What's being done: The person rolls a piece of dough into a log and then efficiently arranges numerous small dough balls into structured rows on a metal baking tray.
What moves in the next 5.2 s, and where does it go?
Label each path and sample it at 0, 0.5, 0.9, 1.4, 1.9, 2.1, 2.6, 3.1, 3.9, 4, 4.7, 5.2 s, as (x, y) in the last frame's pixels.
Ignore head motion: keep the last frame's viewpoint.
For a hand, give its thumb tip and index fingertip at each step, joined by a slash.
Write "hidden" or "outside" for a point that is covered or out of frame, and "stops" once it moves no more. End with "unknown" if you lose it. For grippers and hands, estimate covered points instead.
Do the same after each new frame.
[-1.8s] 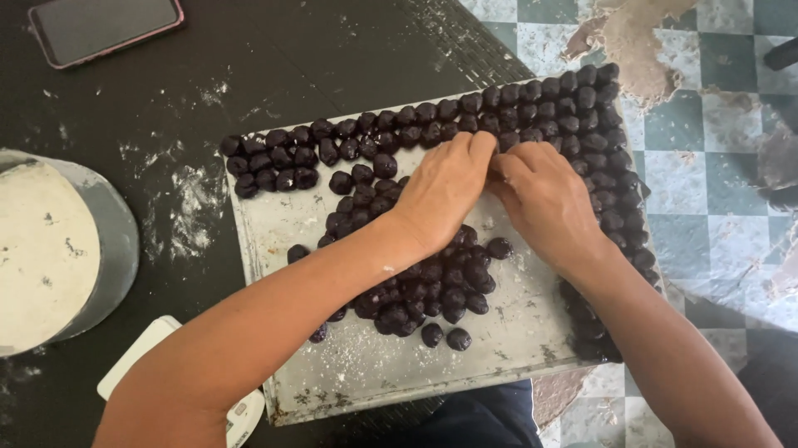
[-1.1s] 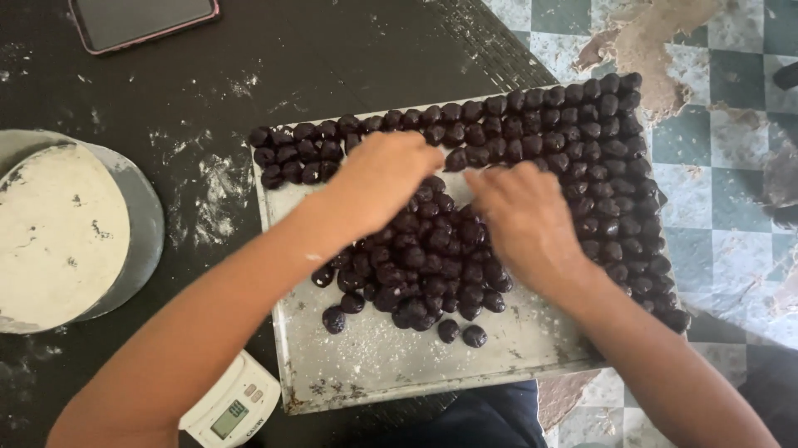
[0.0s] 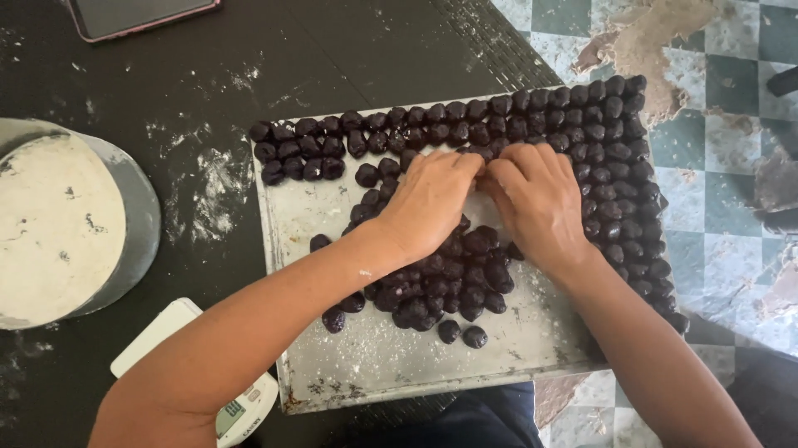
dark dough ball: hidden hidden hidden hidden hidden hidden hidden hidden hidden hidden (300, 166) (320, 173)
left hand: (471, 181)/(476, 178) (385, 161)/(388, 156) (376, 168)/(377, 147) (414, 157)/(412, 150) (346, 176)/(356, 165) (354, 185)/(357, 167) (351, 187)/(344, 161) (367, 152)/(367, 152) (399, 188)/(401, 182) (420, 200)/(411, 191) (305, 167)/(297, 155) (323, 187)/(309, 169)
right hand: (488, 178)/(493, 173) (414, 161)/(408, 156) (434, 142)/(434, 138) (442, 168)/(438, 148) (431, 195)/(416, 175) (421, 210)/(412, 195) (396, 205)/(385, 187) (395, 166)/(393, 154) (440, 213)/(428, 177) (432, 216)/(429, 184) (365, 170)/(355, 153) (368, 170)/(365, 150)

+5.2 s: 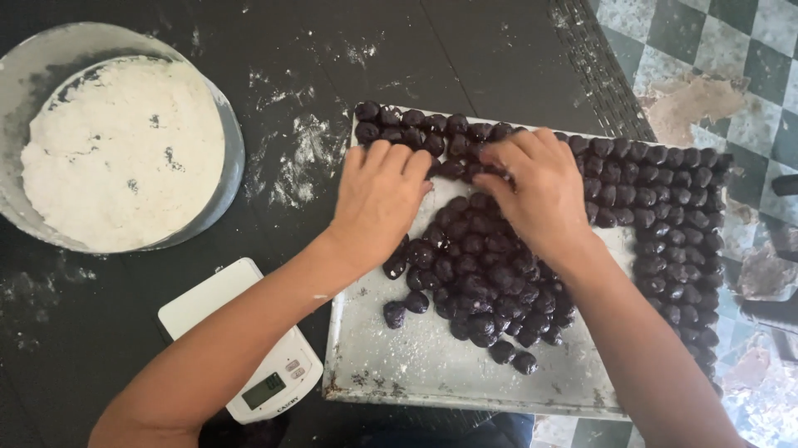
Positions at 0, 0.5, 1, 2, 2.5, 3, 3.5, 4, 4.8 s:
dark dough ball: hidden (420, 173) (487, 233) hidden hidden hidden hidden hidden hidden
dark dough ball: hidden hidden hidden hidden hidden hidden hidden (599, 335) (648, 263)
left hand: (429, 184)/(424, 163) (418, 173)/(424, 160) (486, 232)/(498, 210) (654, 236)/(665, 239) (633, 228)/(646, 231) (623, 244)/(639, 240) (622, 236)/(613, 242) (583, 290)/(577, 286) (622, 265)/(627, 268)
right hand: (473, 178)/(480, 158) (480, 167)/(486, 151) (598, 301)/(586, 275) (656, 291)/(680, 279) (649, 246)/(665, 239) (646, 245)/(657, 240) (627, 278)/(637, 267) (601, 342)/(616, 327) (647, 274)/(653, 270)

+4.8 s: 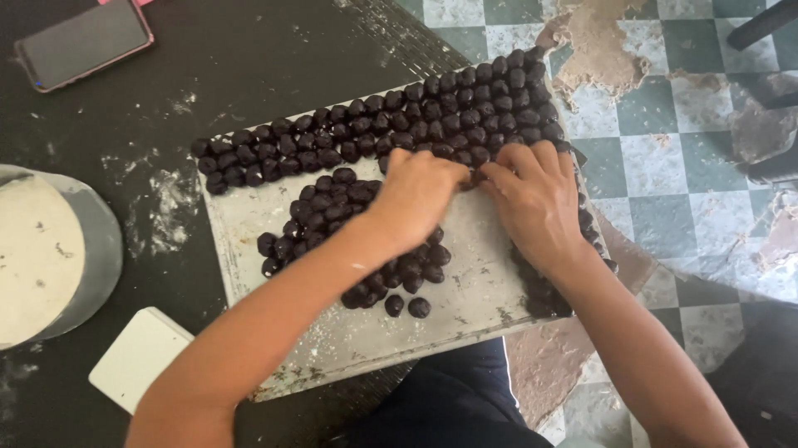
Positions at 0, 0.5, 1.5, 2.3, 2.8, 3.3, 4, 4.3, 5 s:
dark dough ball: hidden hidden hidden (480, 248) (498, 229) (486, 241) hidden hidden hidden
left hand: (452, 187)/(459, 189) (417, 224)/(415, 212) (467, 194)/(463, 183) (413, 255)/(413, 242) (488, 218)/(492, 207) (466, 239)/(473, 223) (486, 245)/(493, 238) (430, 254)/(432, 226) (480, 268)/(489, 268)
right hand: (484, 186)/(485, 180) (441, 261)/(439, 232) (493, 200)/(494, 191) (500, 255)/(500, 236) (503, 215)/(504, 203) (497, 241)/(491, 223) (510, 229)/(511, 230) (474, 252)/(460, 237) (511, 273)/(514, 262)

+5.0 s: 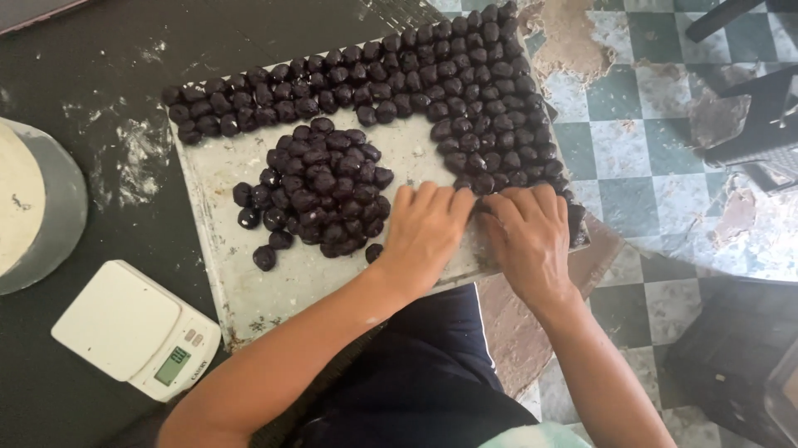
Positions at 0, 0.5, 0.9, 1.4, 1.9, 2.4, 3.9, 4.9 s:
dark dough ball: (398, 256) (398, 256) (398, 256) (398, 256) (392, 267) (470, 258) hidden hidden
dark dough ball: hidden hidden (420, 248) (448, 240) (477, 231) (477, 231) hidden hidden
left hand: (456, 206)/(465, 206) (376, 206)/(382, 179) (356, 199)/(365, 201) (483, 230)/(490, 230) (383, 217)/(387, 206) (445, 253)/(450, 231) (303, 119)/(299, 114) (478, 264)/(480, 249)
right hand: (487, 213)/(489, 201) (409, 252)/(403, 236) (435, 252)/(432, 241) (504, 237)/(507, 223) (395, 280)/(392, 262) (472, 269)/(474, 258) (371, 147)/(372, 134) (513, 276)/(507, 267)

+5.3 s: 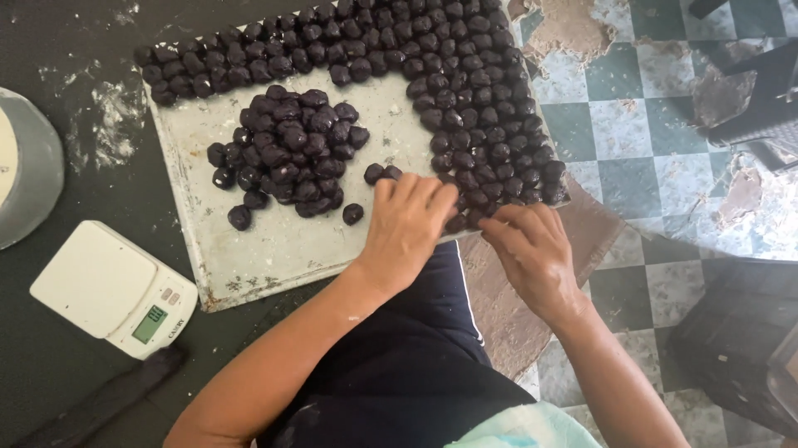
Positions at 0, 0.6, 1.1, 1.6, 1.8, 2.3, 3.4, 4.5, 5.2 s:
dark dough ball: hidden hidden hidden (241, 115) (230, 119) (244, 75) hidden hidden hidden
left hand: (452, 202)/(449, 194) (360, 189)/(359, 179) (260, 96)/(271, 94) (247, 124)/(246, 106) (235, 129)/(240, 102) (262, 83)/(258, 66) (356, 127)/(341, 111) (340, 139)/(347, 130) (329, 97)/(323, 86)
right hand: (489, 225)/(480, 221) (471, 235)/(445, 226) (313, 83)/(284, 73) (327, 109)/(288, 96) (327, 114)/(290, 90) (379, 45)/(379, 18) (358, 153)/(354, 133) (395, 76)/(392, 47) (344, 82)/(342, 76)

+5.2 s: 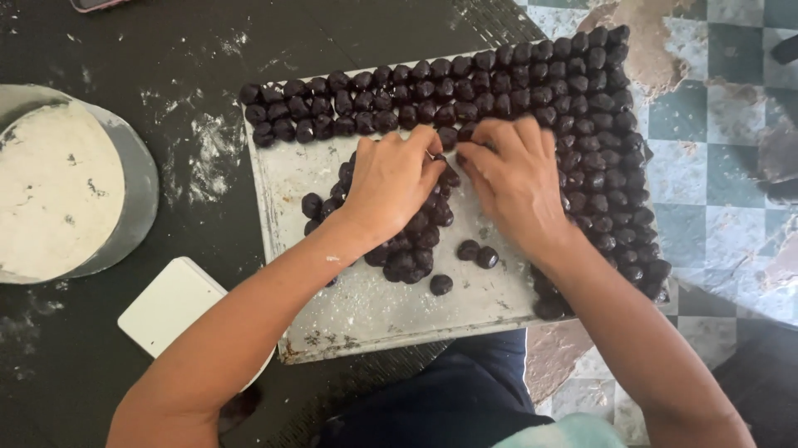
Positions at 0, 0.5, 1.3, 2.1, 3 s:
left hand: (441, 165)/(436, 154) (451, 205)/(450, 182) (433, 236)/(436, 224) (387, 163)/(390, 147) (379, 322)/(368, 282)
right hand: (465, 159)/(464, 153) (468, 198)/(470, 180) (439, 156)/(439, 149) (416, 161)/(393, 145) (391, 318)/(382, 285)

